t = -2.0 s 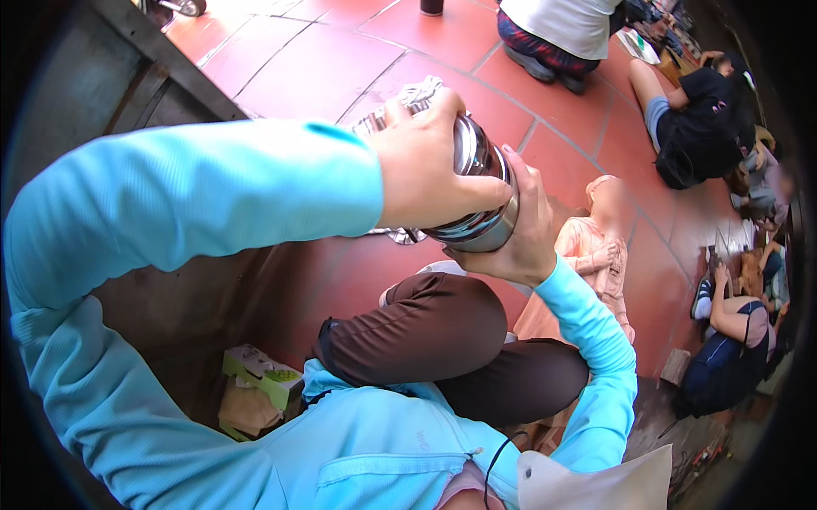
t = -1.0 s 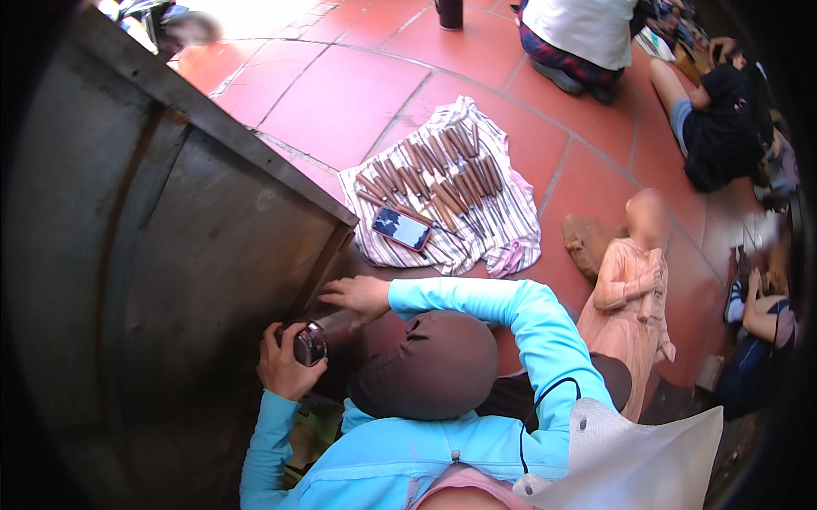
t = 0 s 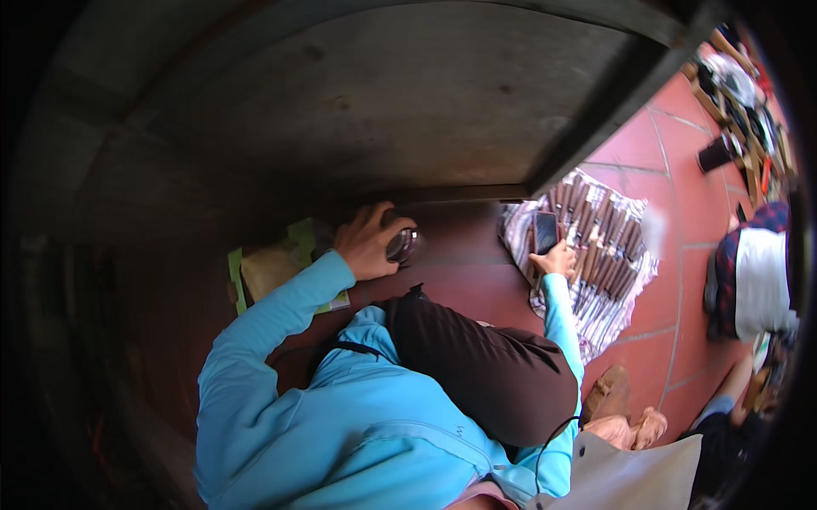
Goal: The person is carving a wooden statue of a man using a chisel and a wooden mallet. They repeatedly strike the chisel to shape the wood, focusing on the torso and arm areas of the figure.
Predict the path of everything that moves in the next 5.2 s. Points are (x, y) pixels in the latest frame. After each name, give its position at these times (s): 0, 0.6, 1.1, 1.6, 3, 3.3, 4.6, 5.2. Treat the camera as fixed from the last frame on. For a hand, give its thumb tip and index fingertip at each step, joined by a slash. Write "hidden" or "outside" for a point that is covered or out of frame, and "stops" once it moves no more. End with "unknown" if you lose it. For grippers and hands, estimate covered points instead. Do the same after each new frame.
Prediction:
dark metal thermos: (401, 244) (414, 243) (428, 243) stops
smartphone in a maroon case: (545, 233) (560, 274) (454, 299) (413, 234) (453, 223) (541, 276) (522, 225) (527, 212)
left hand: (390, 262)/(408, 225) (431, 284)/(455, 203) (444, 317)/(455, 241) (392, 254)/(399, 194) (400, 229)/(429, 172) (483, 279)/(507, 222) (515, 241)/(508, 209) (530, 211)/(531, 201)
right hand: (533, 257)/(565, 241) (579, 324)/(583, 259) (533, 362)/(544, 299) (558, 364)/(573, 327) outside (641, 330)/(652, 320) (573, 363)/(579, 364) (602, 365)/(608, 360)

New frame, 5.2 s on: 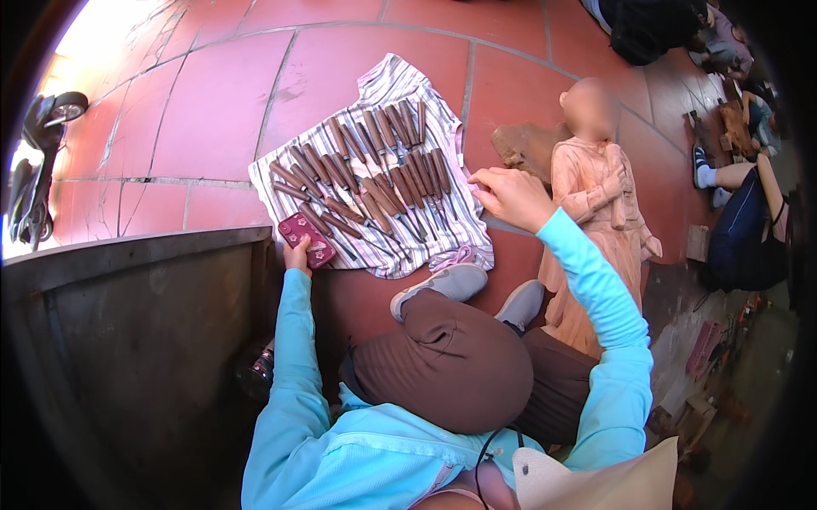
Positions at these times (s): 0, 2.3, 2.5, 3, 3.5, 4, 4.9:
long green mallet: hidden (588, 438) (581, 426) (660, 426) (707, 277) (625, 254) (689, 293)
right hand: (481, 192)/(478, 183) (590, 433)/(606, 435) (586, 424)/(591, 425) (667, 423)/(666, 410) (747, 301)/(736, 250) (649, 239)/(656, 225) (661, 310)/(663, 312)

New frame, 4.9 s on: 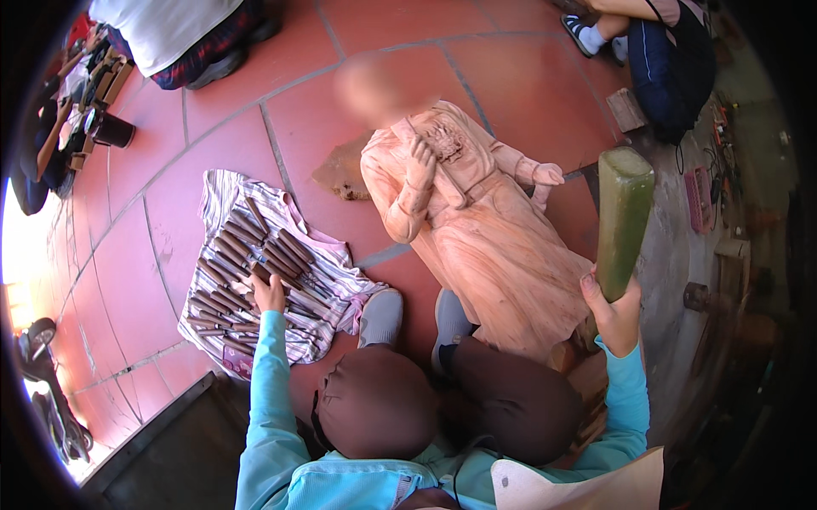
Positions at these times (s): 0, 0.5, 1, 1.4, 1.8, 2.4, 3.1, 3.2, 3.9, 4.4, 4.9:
long green mallet: (620, 227) (589, 237) (509, 329) (520, 341) (517, 328) (528, 280) (520, 317) (516, 319) (517, 328) (521, 343) (524, 307)
wooden-handled chisel: (264, 275) (394, 183) (412, 221) (431, 238) (426, 235) (427, 234) (415, 236) (414, 237) (411, 238) (418, 244) (411, 239)
left hand: (271, 273)/(261, 273) (411, 156)/(400, 163) (403, 227)/(399, 230) (438, 246)/(432, 246) (436, 250)/(427, 247) (426, 242)/(422, 240) (423, 229)/(424, 229) (427, 227)/(426, 225) (422, 240)/(415, 241) (435, 238)/(428, 244) (422, 229)/(416, 237)
right hand: (582, 276)/(592, 270) (569, 297)/(580, 275) (532, 326)/(543, 293) (539, 301)/(519, 315) (529, 288)/(523, 282) (544, 277)/(533, 266) (545, 280)/(541, 264) (545, 278)/(541, 260) (542, 295)/(537, 292) (540, 293)/(538, 289) (543, 288)/(537, 280)

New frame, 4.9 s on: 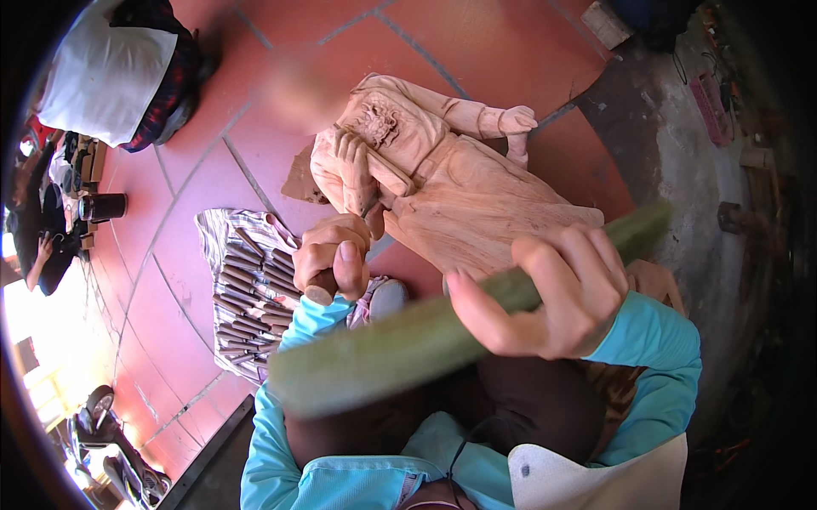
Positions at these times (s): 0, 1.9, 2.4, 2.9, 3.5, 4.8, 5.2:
long green mallet: (460, 325) hidden hidden (743, 349) (493, 347) (452, 303) (452, 350)

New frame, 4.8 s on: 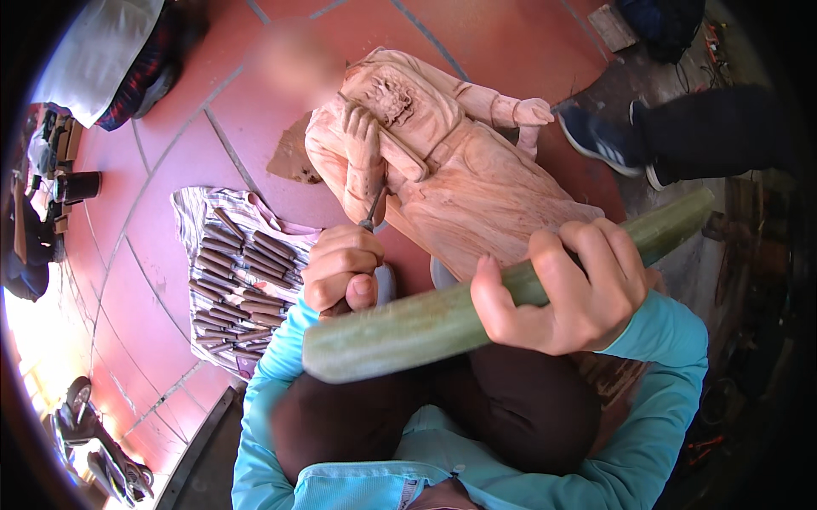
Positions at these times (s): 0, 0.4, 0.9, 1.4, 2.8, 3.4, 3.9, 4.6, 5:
long green mallet: (492, 303) (488, 353) (493, 365) (476, 354) (472, 302) (478, 322) (486, 394) (669, 289) (688, 399)
wooden-handled chisel: (357, 246) (359, 245) (351, 251) (352, 256) (350, 250) (387, 275) (348, 243) (473, 246) (450, 243)
left hand: (367, 278)/(357, 275) (387, 270)/(372, 270) (358, 293)/(344, 288) (366, 296)/(353, 297) (365, 280)/(350, 279) (406, 278)/(385, 284) (359, 253)/(357, 250) (539, 297)/(505, 285) (520, 257)/(471, 273)
right hand: (521, 280)/(492, 291) (528, 284)/(507, 306) (527, 304)/(515, 312) (507, 285)/(476, 314) (494, 283)/(462, 298) (509, 274)/(484, 291) (544, 268)/(524, 305) (610, 290)/(636, 271) (626, 327)/(646, 321)

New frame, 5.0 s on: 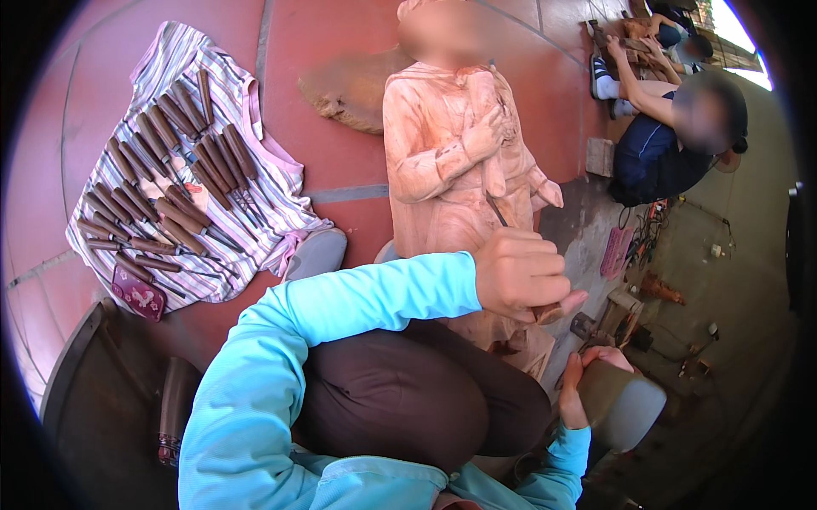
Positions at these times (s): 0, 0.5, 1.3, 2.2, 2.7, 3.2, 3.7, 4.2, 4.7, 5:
long green mallet: (619, 402) (583, 426) (559, 403) (548, 347) (546, 350) (536, 361) (558, 401) (553, 384) (565, 390) (575, 414)
wooden-handled chisel: (521, 261) (499, 267) (507, 257) (499, 254) (498, 252) (505, 251) (511, 256) (494, 242) (501, 260) (507, 246)
left hand: (571, 292)/(537, 289) (543, 293)/(504, 293) (550, 276)/(525, 278) (542, 283)/(512, 283) (544, 280)/(512, 282) (545, 258)/(526, 262) (552, 267)/(527, 275) (541, 255)/(511, 264) (546, 275)/(513, 287) (548, 259)/(524, 266)
right hand: (575, 357)/(602, 354) (592, 343)/(614, 357) (592, 325)/(610, 327) (604, 315)/(612, 319) (607, 312)/(611, 311) (585, 321)/(605, 308) (602, 323)/(621, 333) (609, 305)/(618, 306) (602, 318)/(620, 314) (602, 325)/(626, 331)

